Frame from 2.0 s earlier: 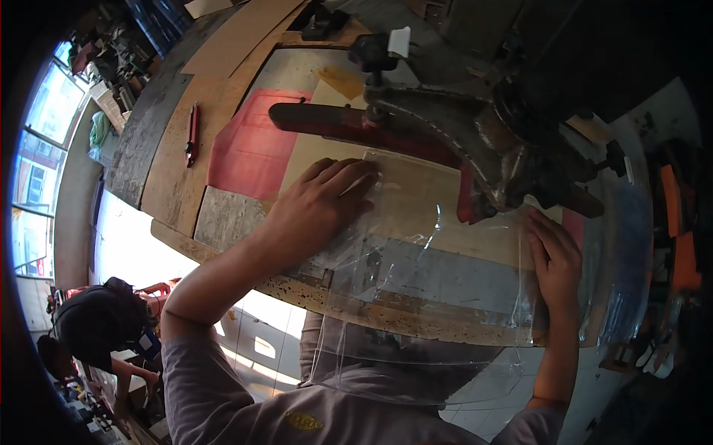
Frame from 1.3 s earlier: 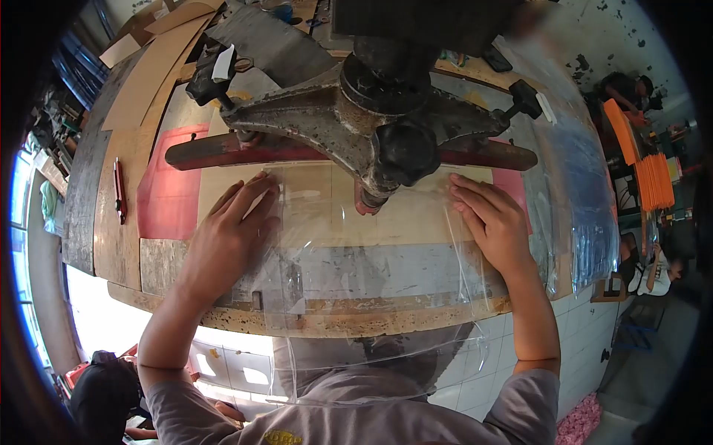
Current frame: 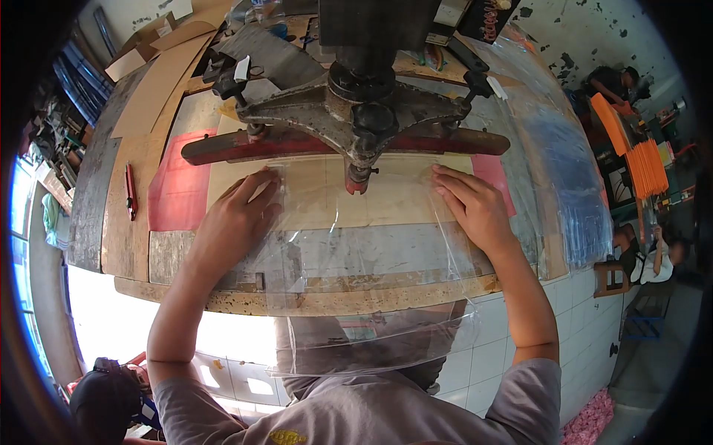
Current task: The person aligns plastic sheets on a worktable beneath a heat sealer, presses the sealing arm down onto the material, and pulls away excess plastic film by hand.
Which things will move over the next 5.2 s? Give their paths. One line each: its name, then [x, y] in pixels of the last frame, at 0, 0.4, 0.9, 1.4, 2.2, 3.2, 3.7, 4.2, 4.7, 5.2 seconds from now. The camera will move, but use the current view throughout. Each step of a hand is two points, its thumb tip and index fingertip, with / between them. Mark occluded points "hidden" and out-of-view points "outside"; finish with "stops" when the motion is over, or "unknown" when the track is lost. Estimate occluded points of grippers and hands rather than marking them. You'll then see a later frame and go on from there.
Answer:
clear plastic sheet: [368, 258] [367, 260] [364, 256] [360, 255] [351, 262] [351, 262] [351, 262] [351, 262] [364, 248] [370, 349]
left hand: [272, 209]/[278, 184] [273, 208]/[279, 184] [268, 213]/[275, 199] [249, 253]/[259, 233] [214, 272]/[213, 260] [223, 272]/[221, 264] [224, 271]/[222, 264] [222, 274]/[219, 266] [224, 279]/[221, 268] [300, 346]/[295, 328]
right hand: [442, 191]/[440, 179] [442, 190]/[441, 180] [444, 193]/[441, 181] [457, 243]/[448, 224] [492, 249]/[487, 244] [488, 245]/[485, 240] [488, 244]/[484, 242] [483, 240]/[483, 228] [459, 191]/[463, 177] [513, 278]/[518, 262]

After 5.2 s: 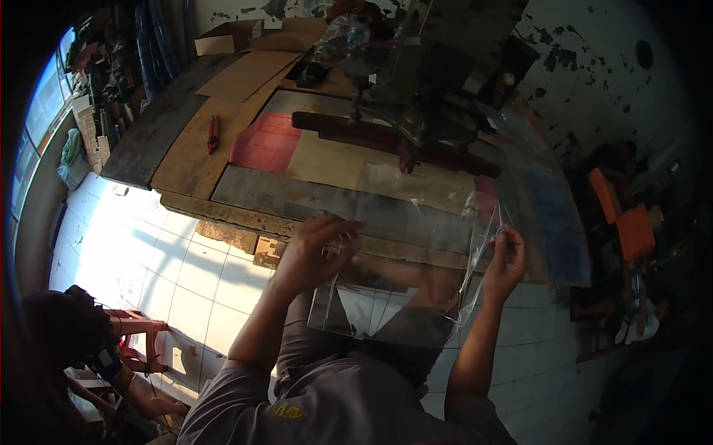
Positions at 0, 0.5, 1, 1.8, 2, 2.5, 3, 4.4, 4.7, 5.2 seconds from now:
clear plastic sheet: [407, 256] [412, 286] [383, 288] [389, 298] [388, 300] [383, 308] [389, 312] [406, 265] [403, 258] [402, 257]
left hand: [354, 249]/[360, 227] [433, 304]/[448, 260] [414, 295]/[417, 279] [410, 300]/[414, 286] [408, 285]/[415, 273] [413, 288]/[425, 273] [414, 287]/[428, 273] [359, 206]/[358, 191] [351, 201]/[350, 182] [345, 197]/[349, 184]
right hand: [501, 237]/[503, 227] [494, 280]/[499, 270] [455, 274]/[464, 262] [459, 281]/[453, 276] [456, 281]/[452, 272] [451, 277]/[456, 258] [432, 288]/[439, 272] [479, 215]/[472, 216] stops

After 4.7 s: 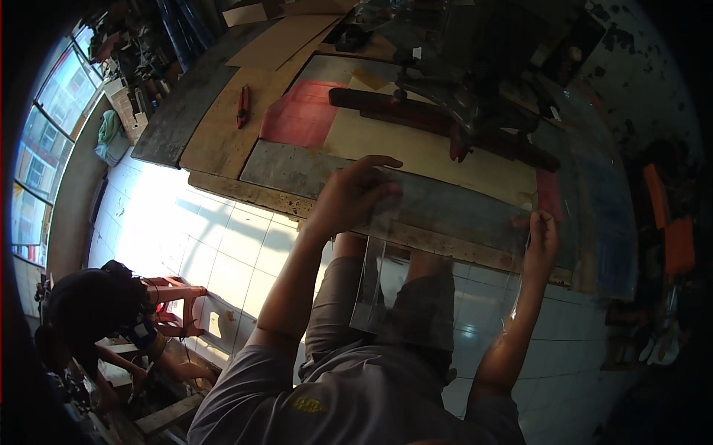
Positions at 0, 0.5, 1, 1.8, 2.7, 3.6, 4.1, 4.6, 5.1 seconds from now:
clear plastic sheet: [449, 258] [449, 258] [448, 260] [447, 257] [441, 267] [452, 278] [447, 265] [445, 248] [445, 246]
left hand: [394, 188]/[394, 165] [387, 183]/[392, 166] [387, 185]/[391, 165] [383, 177]/[381, 173] [357, 224]/[371, 217] [358, 205]/[353, 194] [369, 189]/[372, 183] [370, 171]/[373, 173] [381, 174]/[376, 173]
right hand: [537, 213]/[529, 213] [539, 213]/[532, 213] [538, 214]/[533, 213] [541, 217]/[534, 215] [517, 276]/[525, 266] [571, 260]/[567, 253] [572, 244]/[566, 239] [558, 227]/[550, 223] [555, 225]/[547, 221]

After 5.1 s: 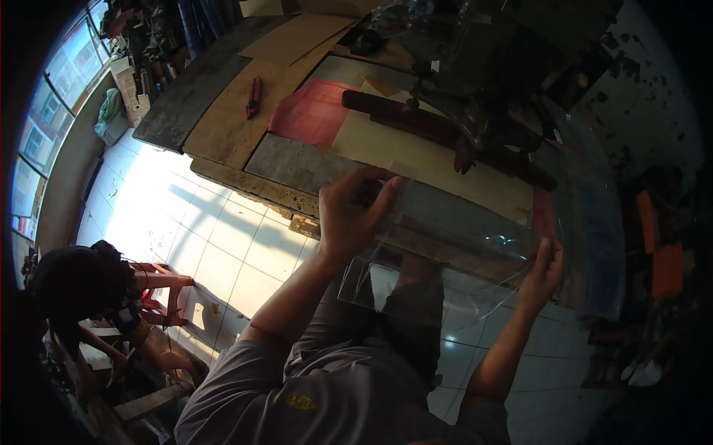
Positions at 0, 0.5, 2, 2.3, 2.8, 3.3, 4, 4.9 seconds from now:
clear plastic sheet: [446, 253] [449, 255] [447, 233] [450, 231] [447, 234] [453, 218] [454, 215] [446, 213]
left hand: [393, 178]/[387, 177] [395, 182]/[395, 181] [400, 144]/[391, 146] [403, 147]/[398, 149] [399, 153]/[396, 152] [400, 142]/[401, 137] stops
right hand: [549, 240]/[541, 237] [553, 243]/[545, 241] [516, 201]/[518, 201] [516, 202]/[518, 202] [521, 206]/[517, 202] [519, 189]/[516, 183] stops

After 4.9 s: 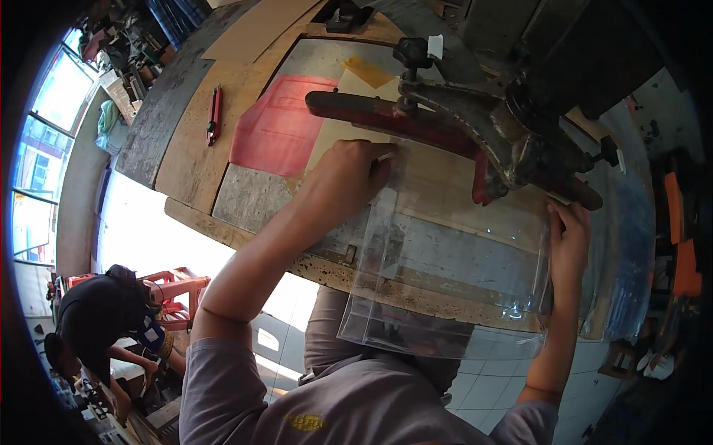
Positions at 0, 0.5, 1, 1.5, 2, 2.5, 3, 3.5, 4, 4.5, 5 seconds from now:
clear plastic sheet: [457, 254] [458, 248] [463, 238] [460, 237] [458, 247] [457, 251] [456, 253] [457, 253] [460, 249] [459, 243] [461, 238]
left hand: [388, 165]/[394, 148] [389, 165]/[395, 144] [387, 179]/[391, 158] [387, 181]/[388, 163] [391, 181]/[392, 159] [392, 181]/[396, 155] [381, 187]/[398, 154] [382, 181]/[394, 156] [388, 177]/[395, 155] [379, 181]/[392, 159] [378, 179]/[388, 156]

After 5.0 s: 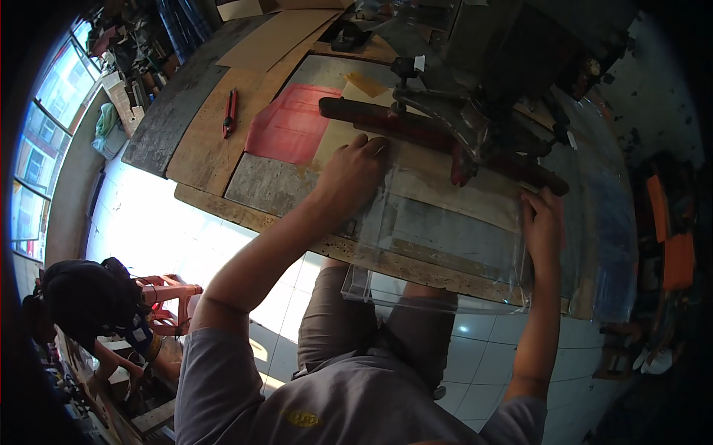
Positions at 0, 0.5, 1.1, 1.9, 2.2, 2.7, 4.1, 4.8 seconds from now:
clear plastic sheet: [446, 225] [449, 227] [448, 234] [448, 234] [448, 234] [448, 234] [448, 234] [460, 221]
left hand: [374, 168]/[382, 150] [377, 175]/[384, 157] [312, 251]/[304, 221] stops
right hand: [526, 201]/[524, 192] [530, 206]/[529, 197] [553, 268]/[552, 253] [550, 264]/[550, 258] [550, 264]/[550, 258] [550, 264]/[550, 258] [550, 265]/[550, 259] [552, 215]/[537, 212]

